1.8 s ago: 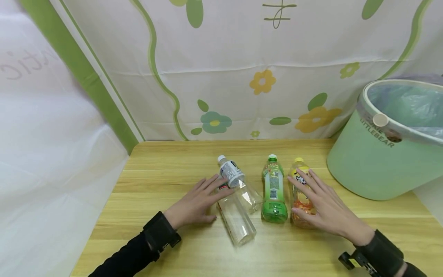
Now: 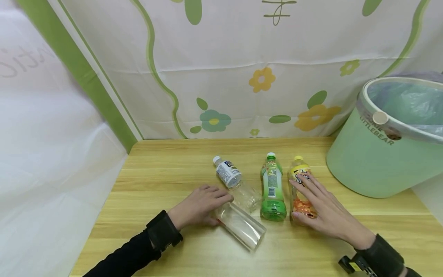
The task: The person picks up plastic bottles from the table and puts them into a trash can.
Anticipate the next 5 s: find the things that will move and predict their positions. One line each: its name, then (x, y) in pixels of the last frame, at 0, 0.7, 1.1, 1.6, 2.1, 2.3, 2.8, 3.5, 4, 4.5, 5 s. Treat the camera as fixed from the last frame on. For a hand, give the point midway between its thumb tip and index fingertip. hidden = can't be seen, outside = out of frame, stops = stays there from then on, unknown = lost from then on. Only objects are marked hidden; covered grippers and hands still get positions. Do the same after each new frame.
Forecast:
clear plastic bottle with teal neck label: (235, 220) (243, 213) (242, 200) (246, 189) (263, 186) (269, 186) (280, 188) (281, 192) (280, 194) (283, 193) (286, 192)
left hand: (227, 214) (231, 210) (233, 199) (239, 189) (255, 186) (261, 187) (274, 190) (276, 195) (273, 195) (249, 191) (209, 183)
right hand: (294, 199) (300, 193) (304, 188) (302, 189) (296, 190) (292, 191) (285, 194) (289, 195) (290, 195) (296, 195) (301, 195)

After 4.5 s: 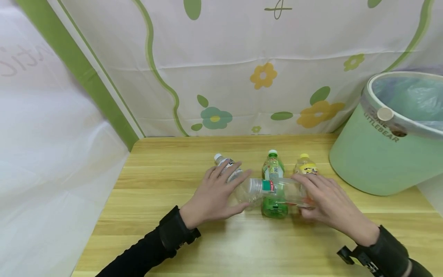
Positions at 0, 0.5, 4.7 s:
left hand: (250, 189) (210, 181) unknown

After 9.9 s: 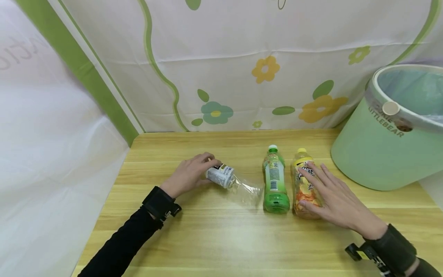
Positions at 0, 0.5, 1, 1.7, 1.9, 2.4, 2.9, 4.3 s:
clear plastic bottle with white label: (233, 182) (239, 173) (256, 171) (278, 171) (283, 172) (292, 173) (297, 177) (299, 177)
left hand: (216, 175) (222, 170) (237, 168) (258, 171) (262, 172) (273, 174) (278, 176) (217, 162)
right hand: (302, 188) (307, 183) (311, 178) (308, 180) (307, 180) (303, 181) (304, 178) (315, 178)

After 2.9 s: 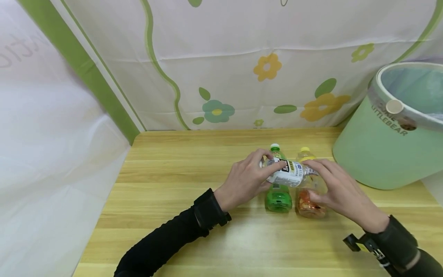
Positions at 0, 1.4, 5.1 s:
left hand: (280, 174) (218, 160) unknown
right hand: (307, 177) (317, 177) unknown

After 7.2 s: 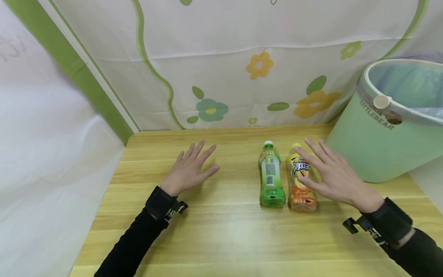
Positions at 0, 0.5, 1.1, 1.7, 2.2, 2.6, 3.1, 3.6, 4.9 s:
green plastic tea bottle: (271, 175) (271, 175) (271, 175) (264, 175) (261, 177) (261, 172) (264, 165) (278, 168) (295, 177)

